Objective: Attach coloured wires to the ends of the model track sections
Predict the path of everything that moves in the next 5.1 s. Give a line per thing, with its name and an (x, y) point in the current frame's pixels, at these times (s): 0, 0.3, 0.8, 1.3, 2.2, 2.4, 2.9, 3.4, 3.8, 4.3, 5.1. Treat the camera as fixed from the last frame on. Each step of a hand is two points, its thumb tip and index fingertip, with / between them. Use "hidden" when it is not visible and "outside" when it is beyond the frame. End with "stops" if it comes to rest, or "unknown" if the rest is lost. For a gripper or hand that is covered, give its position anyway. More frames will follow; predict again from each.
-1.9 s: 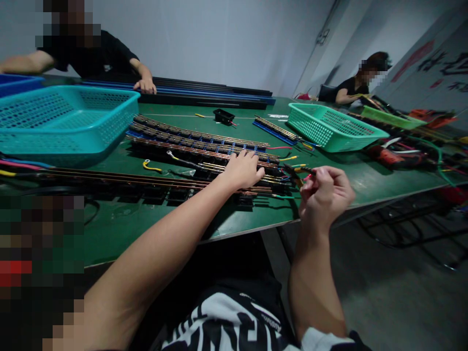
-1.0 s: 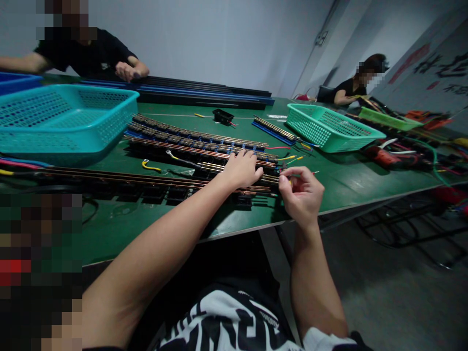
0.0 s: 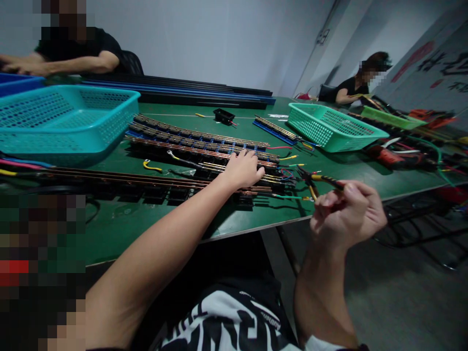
yellow and black pliers: (316, 183) (324, 198) (300, 196) (300, 198) (326, 216) (319, 221) (302, 213) (297, 211) (335, 223) (294, 139) (280, 143)
right hand: (346, 185)/(343, 188) (364, 200)/(361, 201) (289, 196)/(291, 203) (289, 198)/(290, 199) (386, 233)/(373, 230) (380, 232)/(367, 235) (334, 220)/(326, 224) (324, 221)/(316, 223) (406, 247)/(394, 245) (310, 115)/(305, 126) (273, 144)/(273, 142)

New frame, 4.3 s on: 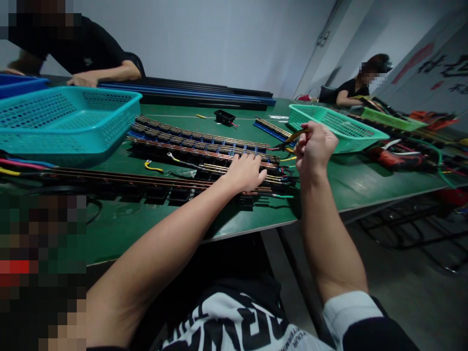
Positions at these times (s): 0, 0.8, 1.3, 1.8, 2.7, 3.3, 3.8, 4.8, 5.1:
yellow and black pliers: (294, 140) (280, 144) (293, 146) (302, 158) (286, 167) (300, 171) (305, 180) (308, 187) (304, 183)
right hand: (310, 117)/(305, 127) (274, 145)/(273, 143) (304, 132)/(305, 135) (322, 148)/(322, 153) (282, 163)/(281, 165) (325, 160)/(323, 166) (331, 174)/(330, 180) (339, 188)/(339, 193) (328, 181)/(328, 186)

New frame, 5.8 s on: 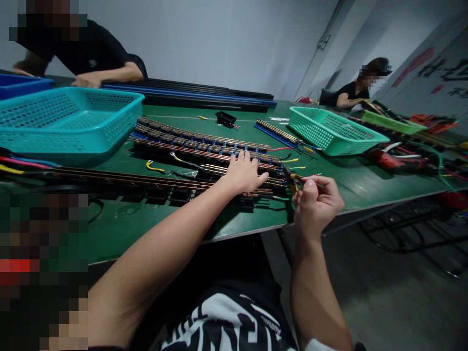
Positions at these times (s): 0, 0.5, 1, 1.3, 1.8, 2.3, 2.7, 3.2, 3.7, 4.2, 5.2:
yellow and black pliers: (295, 181) (286, 186) (286, 187) (296, 181) (304, 182) (319, 197) (317, 198) (297, 199) (299, 199) (313, 195) (335, 226)
right hand: (307, 179)/(304, 183) (276, 187)/(278, 190) (278, 189)/(280, 191) (309, 179)/(312, 181) (333, 181)/(334, 185) (351, 203)/(348, 203) (348, 203)/(344, 205) (289, 207)/(283, 209) (293, 210)/(286, 210) (342, 196)/(332, 194) (384, 254)/(372, 244)

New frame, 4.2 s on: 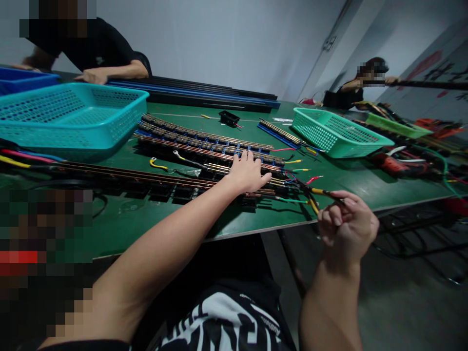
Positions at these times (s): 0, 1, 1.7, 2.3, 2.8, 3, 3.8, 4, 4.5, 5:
yellow and black pliers: (317, 196) (338, 227) (312, 219) (301, 218) (307, 217) (315, 222) (297, 147) (292, 146) (290, 148) (274, 153)
right hand: (346, 197)/(336, 195) (388, 257)/(376, 247) (361, 231)/(346, 226) (319, 241)/(313, 240) (349, 228)/(336, 227) (355, 241)/(345, 236) (310, 135)/(306, 141) (301, 135)/(296, 141) (300, 137)/(297, 141) (274, 152)/(269, 155)

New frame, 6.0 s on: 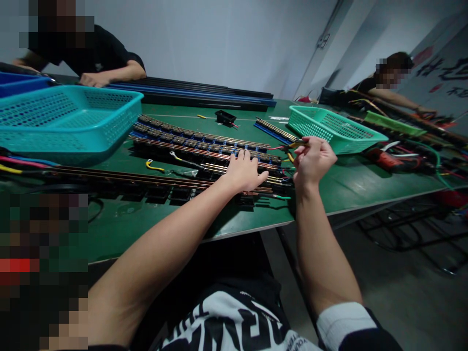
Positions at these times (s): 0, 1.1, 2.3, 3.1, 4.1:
yellow and black pliers: (294, 148) (284, 168) (299, 173) (310, 186) (292, 177)
right hand: (311, 135)/(304, 140) (286, 167)/(281, 166) (315, 170)/(314, 172) (340, 189)/(340, 192) (293, 180)/(294, 182)

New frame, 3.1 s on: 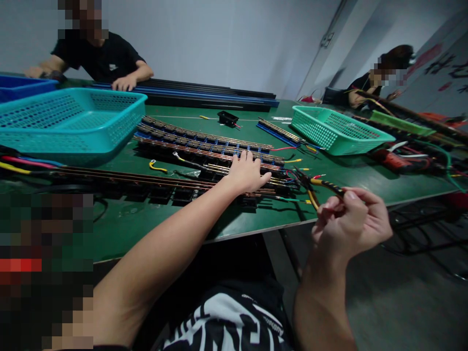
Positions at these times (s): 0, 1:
yellow and black pliers: (314, 187) (295, 179)
right hand: (346, 191)/(346, 194) (297, 182)/(298, 183)

